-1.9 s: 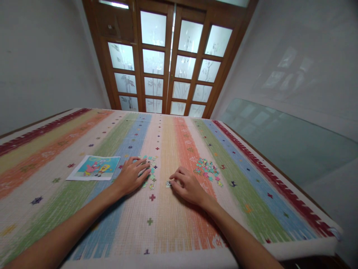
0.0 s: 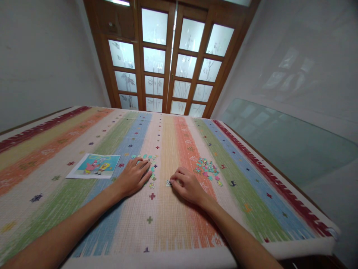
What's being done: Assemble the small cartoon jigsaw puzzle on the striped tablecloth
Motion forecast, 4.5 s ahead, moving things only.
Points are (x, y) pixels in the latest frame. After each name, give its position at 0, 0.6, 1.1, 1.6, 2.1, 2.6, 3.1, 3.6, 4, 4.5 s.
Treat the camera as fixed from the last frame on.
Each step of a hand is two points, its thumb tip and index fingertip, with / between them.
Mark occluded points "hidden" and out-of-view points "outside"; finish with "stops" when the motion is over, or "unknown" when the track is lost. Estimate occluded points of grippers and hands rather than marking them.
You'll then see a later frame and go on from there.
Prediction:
left hand: (151, 172)/(153, 168) (151, 170)/(151, 168) (150, 168)/(152, 168) (150, 168)/(153, 169) (158, 196)/(173, 189) (163, 200)/(176, 198) (164, 200)/(174, 198) stops

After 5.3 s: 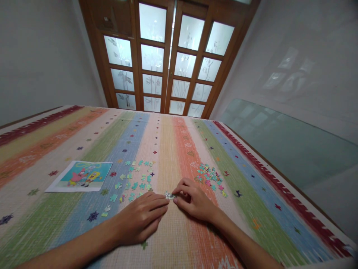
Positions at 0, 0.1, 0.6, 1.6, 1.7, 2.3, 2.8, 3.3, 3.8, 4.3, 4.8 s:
teal patterned puzzle piece: (168, 195) (168, 195) (168, 196) (167, 197) (167, 197) (167, 197) (167, 199) (145, 187) (126, 177) hidden hidden
left hand: (159, 215)/(172, 212) (159, 216)/(172, 212) (160, 216)/(172, 213) (161, 218)/(172, 215) (161, 218)/(172, 215) (160, 219)/(172, 215) (160, 219)/(171, 214) (148, 196)/(155, 196) (123, 179)/(126, 179) (125, 185)/(130, 185) (124, 180)/(127, 181)

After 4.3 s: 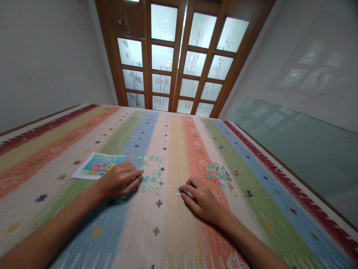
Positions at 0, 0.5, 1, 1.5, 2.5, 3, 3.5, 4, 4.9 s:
pale green puzzle piece: hidden hidden hidden hidden (151, 171) (162, 186) (172, 192) stops
left hand: (138, 176)/(142, 177) (137, 172)/(140, 173) (140, 171)/(145, 167) (147, 170)/(150, 169) (148, 170)/(153, 170) (159, 185)/(165, 188) (173, 198)/(175, 188) (168, 198)/(176, 194) (168, 198)/(175, 197)

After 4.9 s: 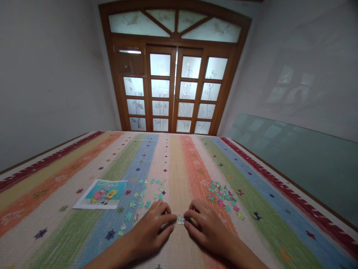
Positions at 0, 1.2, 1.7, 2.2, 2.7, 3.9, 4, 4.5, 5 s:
pale green puzzle piece: (177, 220) (167, 210) (145, 181) (149, 187) hidden hidden hidden hidden hidden
yellow and teal edge puzzle piece: hidden hidden hidden hidden hidden (161, 214) (162, 214) (164, 215) (178, 220)
left hand: (170, 227)/(178, 225) (162, 217)/(171, 207) (142, 187)/(147, 179) (148, 191)/(152, 186) (149, 195)/(153, 191) (163, 218)/(160, 222) (163, 217)/(161, 220) (164, 219)/(164, 220) (176, 223)/(178, 224)

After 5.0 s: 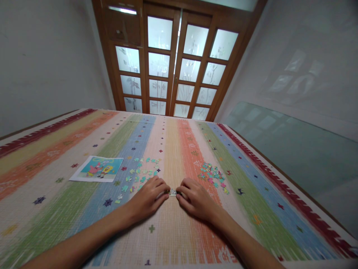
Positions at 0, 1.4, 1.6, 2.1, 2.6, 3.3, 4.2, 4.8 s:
yellow edge puzzle piece: hidden hidden hidden (133, 187) (156, 191) (166, 193) stops
left hand: (168, 195)/(171, 196) (166, 194)/(168, 194) (140, 190)/(147, 189) (129, 192)/(134, 190) (154, 193)/(156, 194) (163, 196)/(167, 198) (164, 195)/(166, 198) (165, 194)/(168, 192)

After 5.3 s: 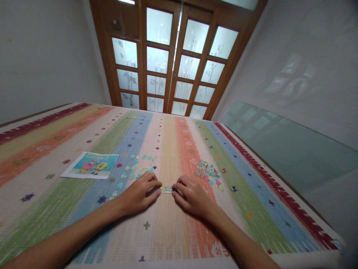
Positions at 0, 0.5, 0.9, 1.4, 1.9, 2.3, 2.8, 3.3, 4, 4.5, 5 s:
pastel edge puzzle piece: hidden hidden hidden hidden hidden hidden (141, 169) (156, 186) (158, 189) stops
left hand: (160, 191)/(164, 190) (131, 169)/(137, 169) (139, 180)/(142, 179) (133, 159)/(137, 156) (142, 170)/(143, 170) (141, 169)/(140, 171) (141, 170)/(139, 169) (156, 186)/(154, 189) (157, 190)/(156, 195) stops

